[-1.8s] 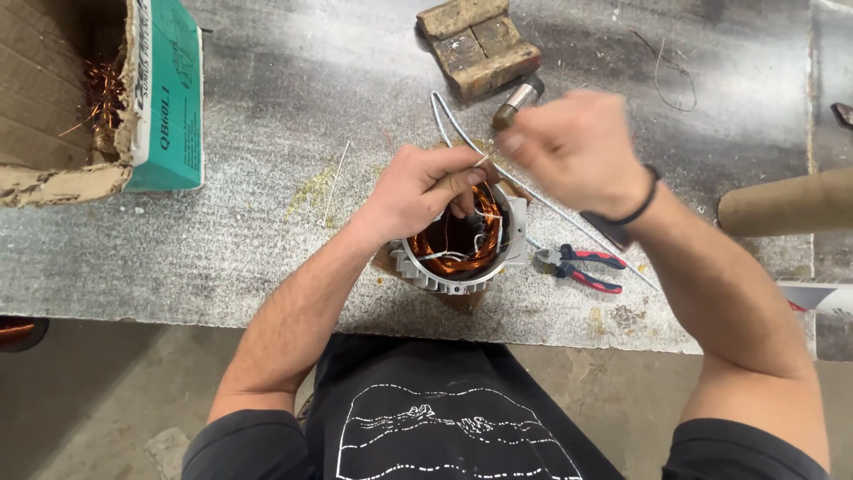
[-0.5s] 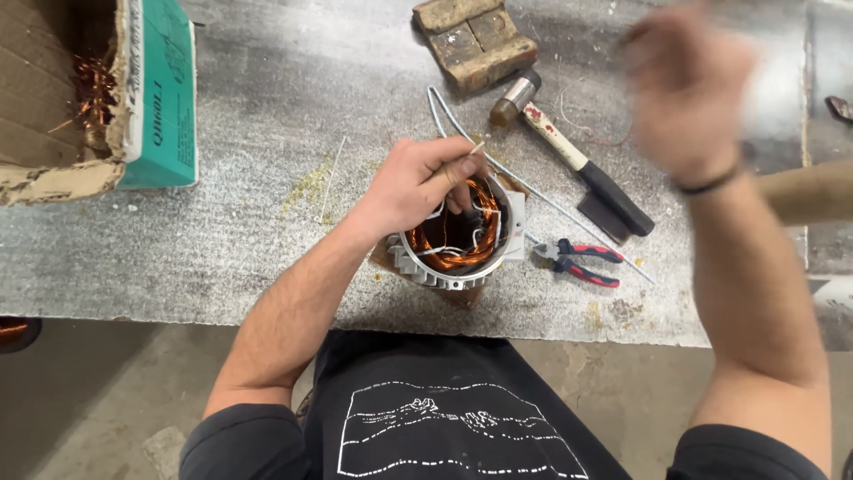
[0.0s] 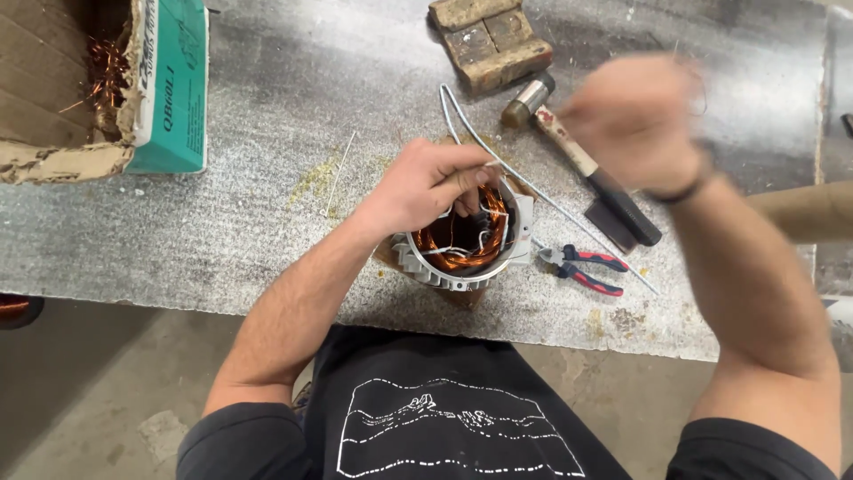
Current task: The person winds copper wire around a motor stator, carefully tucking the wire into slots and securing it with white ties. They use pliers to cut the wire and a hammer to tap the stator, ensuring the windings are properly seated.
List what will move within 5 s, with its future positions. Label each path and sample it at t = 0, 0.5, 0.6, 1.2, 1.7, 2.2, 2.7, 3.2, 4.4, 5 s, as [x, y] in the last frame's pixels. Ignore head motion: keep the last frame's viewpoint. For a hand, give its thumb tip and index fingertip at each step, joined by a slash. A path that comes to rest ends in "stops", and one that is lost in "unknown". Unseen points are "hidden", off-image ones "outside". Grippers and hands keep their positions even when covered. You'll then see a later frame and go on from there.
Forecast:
white-sleeved copper lead wire: [488, 164] [486, 160] [486, 156] [479, 165] [449, 212] [452, 180] [388, 186] [439, 195] [468, 192] [473, 185]
left hand: [489, 172]/[497, 175] [488, 171]/[496, 173] [485, 170]/[493, 173] [478, 175]/[488, 176] [470, 175]/[483, 178] [471, 159]/[487, 137] [356, 173]/[366, 166] [447, 204]/[460, 192] [454, 228]/[462, 217] [467, 182]/[465, 178]
right hand: [577, 128]/[586, 125] [501, 148]/[521, 142] [562, 122]/[571, 112] [540, 128]/[549, 124] [618, 262]/[607, 279] [561, 251]/[571, 252] [564, 253]/[571, 254] [574, 263]/[582, 261] [521, 326]/[530, 315] [537, 331]/[545, 323]

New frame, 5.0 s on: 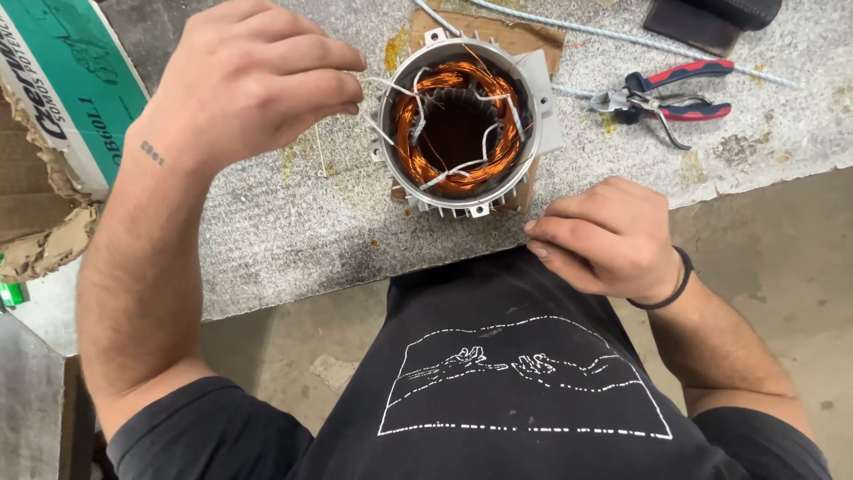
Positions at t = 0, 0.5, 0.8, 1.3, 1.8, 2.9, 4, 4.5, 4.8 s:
metal wire scraper tongs: [664, 117] [664, 117] [664, 117] [664, 117] [664, 117] [664, 117] [664, 117] [628, 142] [567, 128]
white-sleeved copper lead wire: [386, 84] [384, 84] [391, 83] [394, 90] [409, 104] [406, 118] [399, 122] stops
left hand: [352, 98]/[341, 97] [338, 89]/[335, 91] [338, 85]/[340, 84] [327, 104]/[351, 99] [379, 159]/[384, 145] [394, 203]/[396, 177] [384, 276]/[386, 259] [371, 273]/[373, 266] [495, 317]/[506, 291]
right hand: [533, 238]/[534, 228] [525, 249]/[524, 239] [521, 252]/[520, 241] [519, 256]/[518, 244] [468, 222]/[475, 194] [508, 211]/[516, 194] [700, 131]/[701, 113] [625, 158]/[630, 129] unknown

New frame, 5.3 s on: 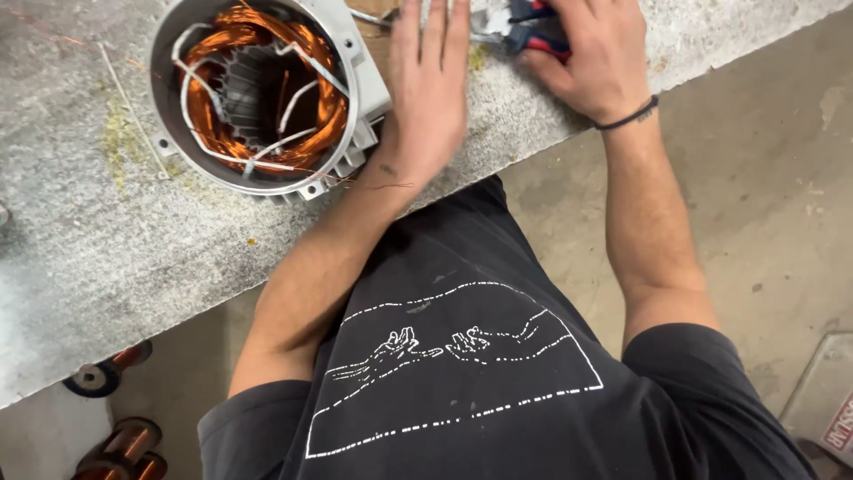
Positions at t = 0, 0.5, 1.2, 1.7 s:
red and blue cutting pliers: [530, 27] [559, 134] [527, 94] [502, 96]
long pale blue sleeving: [480, 37] [489, 76] [502, 102] [508, 106]
left hand: [435, 67]/outside [468, 58]/[473, 60] [485, 121]/[493, 95] [490, 124]/[490, 101]
right hand: [538, 65]/[548, 2] [521, 176]/[517, 143] [531, 132]/[530, 82] [530, 134]/[530, 89]

